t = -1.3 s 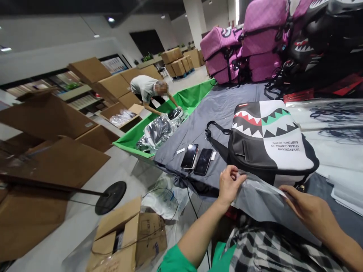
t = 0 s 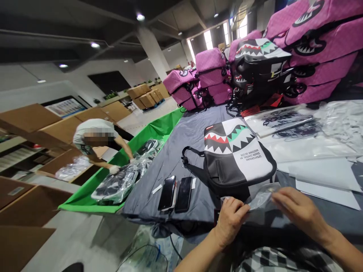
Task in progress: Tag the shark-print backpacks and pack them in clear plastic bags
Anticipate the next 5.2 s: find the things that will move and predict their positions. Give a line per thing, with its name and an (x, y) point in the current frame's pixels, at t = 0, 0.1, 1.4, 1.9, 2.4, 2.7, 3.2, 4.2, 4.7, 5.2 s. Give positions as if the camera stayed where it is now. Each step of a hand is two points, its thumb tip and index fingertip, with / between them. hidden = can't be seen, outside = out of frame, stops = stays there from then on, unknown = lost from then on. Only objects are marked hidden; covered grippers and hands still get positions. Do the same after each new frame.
white translucent wrapping sheet: (260, 200) (256, 203) hidden hidden (256, 214) (251, 184) (249, 166) (244, 189) (251, 195) (249, 195)
right hand: (277, 194)/(273, 194) (276, 198)/(266, 197) unknown

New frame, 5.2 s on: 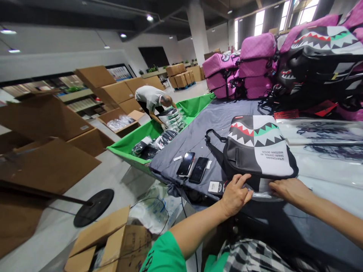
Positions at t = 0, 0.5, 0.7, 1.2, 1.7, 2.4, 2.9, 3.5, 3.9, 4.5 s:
white translucent wrapping sheet: (261, 195) (261, 194) (264, 193) (267, 191) (264, 198) (263, 201) (274, 198) (267, 196) (256, 198) (259, 198)
left hand: (252, 192)/(246, 194) (251, 195)/(246, 192) (259, 202)/(262, 197) (259, 196)/(264, 184) (255, 201)/(251, 199) (251, 208)/(258, 206) (267, 203)/(261, 207) (268, 208)/(260, 202) (229, 191)/(231, 190) (240, 187)/(242, 187)
right hand: (274, 187)/(276, 192) (275, 187)/(272, 190) (276, 189)/(270, 192) (281, 190)/(274, 194) (275, 190)/(276, 195) (284, 207)/(278, 201) (285, 192)/(282, 195) (270, 202)/(265, 191) (273, 199)/(271, 201) (275, 203)/(274, 201)

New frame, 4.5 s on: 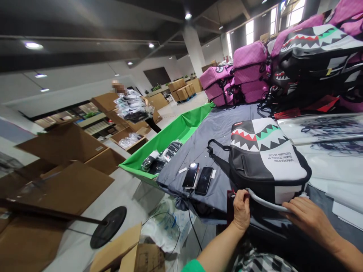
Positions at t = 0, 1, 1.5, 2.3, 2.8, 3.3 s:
white translucent wrapping sheet: (268, 205) (296, 206) (298, 206) (298, 207) (299, 206) (300, 203)
left hand: (247, 194)/(249, 194) (285, 215)/(282, 219) (281, 212)/(280, 215) (300, 226)/(281, 214) (292, 213)/(286, 218) (292, 215)/(292, 216)

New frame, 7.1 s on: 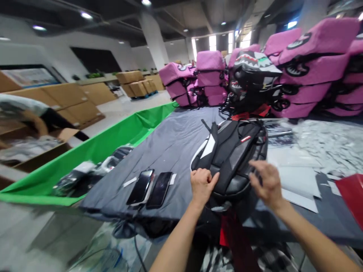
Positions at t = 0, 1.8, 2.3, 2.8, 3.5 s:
black and white shark-print backpack: (233, 159) (212, 158) stops
white translucent wrapping sheet: hidden (258, 225) (252, 224) (248, 224) (227, 209)
red plastic hang tag: (233, 233) (233, 233) (230, 202) (226, 241) (235, 227)
left hand: (217, 173)/(210, 184) (281, 254)/(280, 245) (234, 200)/(227, 194) (224, 214)/(221, 211) (219, 218)/(214, 211)

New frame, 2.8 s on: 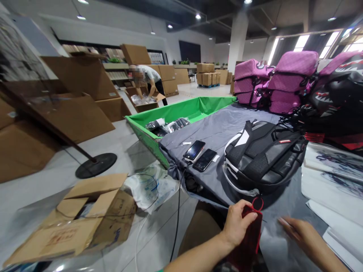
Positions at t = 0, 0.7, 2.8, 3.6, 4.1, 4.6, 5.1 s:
white translucent wrapping sheet: (276, 242) (259, 211) (254, 207) (255, 207) (255, 210) (261, 216) (255, 209)
red plastic hang tag: (248, 236) (260, 233) hidden hidden hidden hidden hidden
left hand: (257, 212)/(253, 208) (249, 213)/(243, 205) (256, 206)/(251, 209) (261, 215)/(259, 210) (262, 207)/(262, 206) (259, 215)/(261, 208) (257, 210)/(259, 211)
right hand: (272, 220)/(280, 232) (259, 198)/(260, 204) (260, 206)/(261, 205) (259, 214)/(257, 208) (259, 208)/(261, 210) (263, 213)/(258, 209) (256, 210)/(262, 207)

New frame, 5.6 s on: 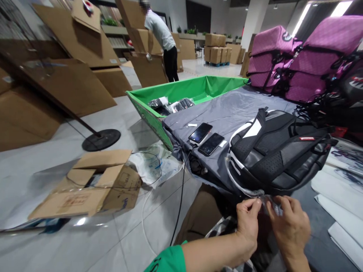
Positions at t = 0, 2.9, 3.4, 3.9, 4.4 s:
white translucent wrapping sheet: (267, 202) (270, 204) (288, 231) (289, 235) (291, 240)
red plastic hang tag: hidden hidden (276, 228) (276, 229) (278, 241)
left hand: (263, 199)/(265, 206) (279, 206)/(269, 199) (275, 207)/(266, 204) (275, 209)/(264, 203) (280, 210)/(268, 206)
right hand: (272, 199)/(276, 199) (282, 205)/(279, 201) unknown

